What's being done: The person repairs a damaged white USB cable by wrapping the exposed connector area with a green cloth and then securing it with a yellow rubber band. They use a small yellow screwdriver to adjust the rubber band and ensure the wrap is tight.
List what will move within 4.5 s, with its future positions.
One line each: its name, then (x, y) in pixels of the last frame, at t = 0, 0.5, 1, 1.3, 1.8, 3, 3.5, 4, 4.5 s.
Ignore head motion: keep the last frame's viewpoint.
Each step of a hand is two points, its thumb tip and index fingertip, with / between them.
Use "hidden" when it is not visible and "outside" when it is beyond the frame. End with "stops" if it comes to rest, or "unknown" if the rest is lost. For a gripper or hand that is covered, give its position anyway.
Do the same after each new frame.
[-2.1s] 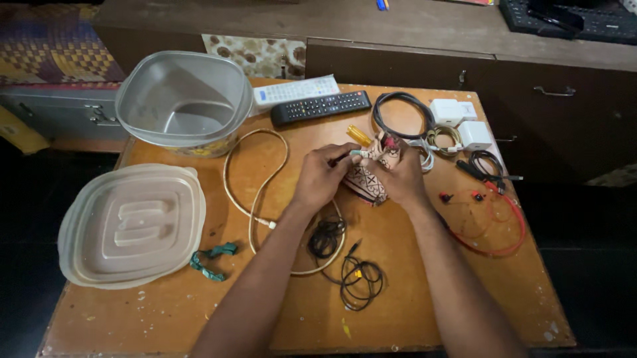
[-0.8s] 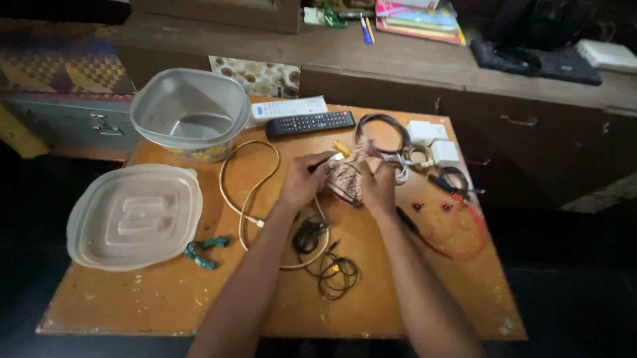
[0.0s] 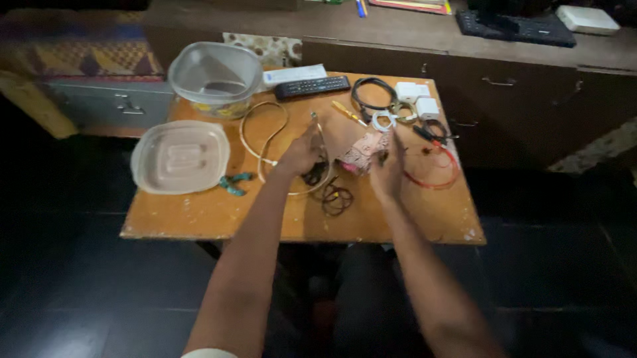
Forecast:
cream-white USB cable: (276, 147) (290, 158) (310, 147) (327, 144) (348, 145) (342, 117) (352, 109) (347, 113) (371, 94)
pink patterned cloth: (363, 153) (374, 172) (383, 140) (384, 129) stops
left hand: (319, 150)/(317, 119) (326, 203)/(329, 196) (360, 180)/(370, 169) (361, 177)/(369, 163) (353, 129)/(344, 108) (334, 56)/(342, 46) (353, 56)/(373, 54) (351, 80)/(357, 77) (366, 85)/(372, 107)
right hand: (374, 151)/(392, 128) (393, 166)/(392, 159) (374, 160)/(373, 162) (393, 152)/(391, 153) (404, 133)/(396, 128) (357, 150)/(353, 144) (366, 135)/(362, 129) (358, 127)/(360, 134) (377, 86)/(377, 86)

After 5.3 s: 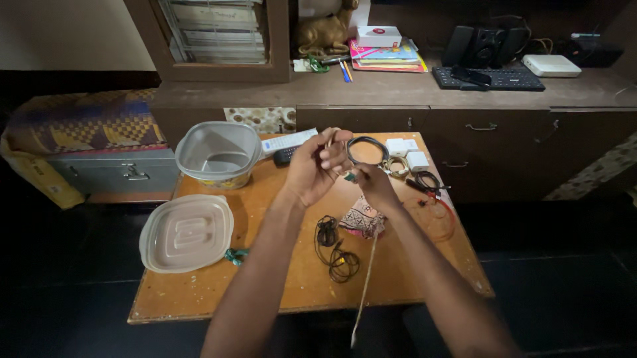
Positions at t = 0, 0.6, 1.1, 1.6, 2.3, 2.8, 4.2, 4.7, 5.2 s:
cream-white USB cable: (344, 174) (331, 187) (322, 194) (343, 181) (343, 178) (328, 179) (337, 198) (343, 204) (331, 178)
left hand: (327, 130)/(346, 138) (303, 130)/(312, 125) (311, 145)/(318, 142) (337, 177)/(334, 191) (329, 160)/(343, 173) (310, 144)/(322, 148) (331, 180)/(348, 206) (340, 184)/(353, 206) (317, 145)/(329, 157)
right hand: (356, 172)/(353, 171) (338, 197)/(338, 199) (331, 204)/(332, 203) (342, 181)/(341, 178) (357, 173)/(347, 164) (338, 196)/(329, 194) (345, 192)/(342, 188) (348, 187)/(344, 183) (348, 205)/(341, 199)

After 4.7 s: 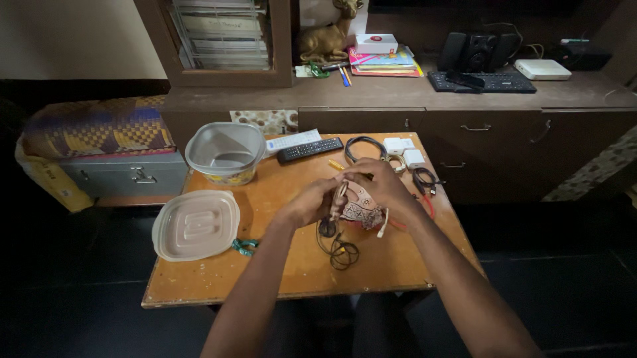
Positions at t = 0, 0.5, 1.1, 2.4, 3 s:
cream-white USB cable: (342, 194) (331, 171) (331, 178) (344, 197) (342, 198)
left hand: (340, 175)/(352, 195) (317, 138)/(329, 149) (340, 173)/(342, 183) (345, 178)/(340, 200) (339, 187)/(346, 180)
right hand: (346, 177)/(343, 174) (347, 197)/(341, 192) (337, 209)/(344, 209) (353, 186)/(356, 188) (366, 186)/(356, 189)

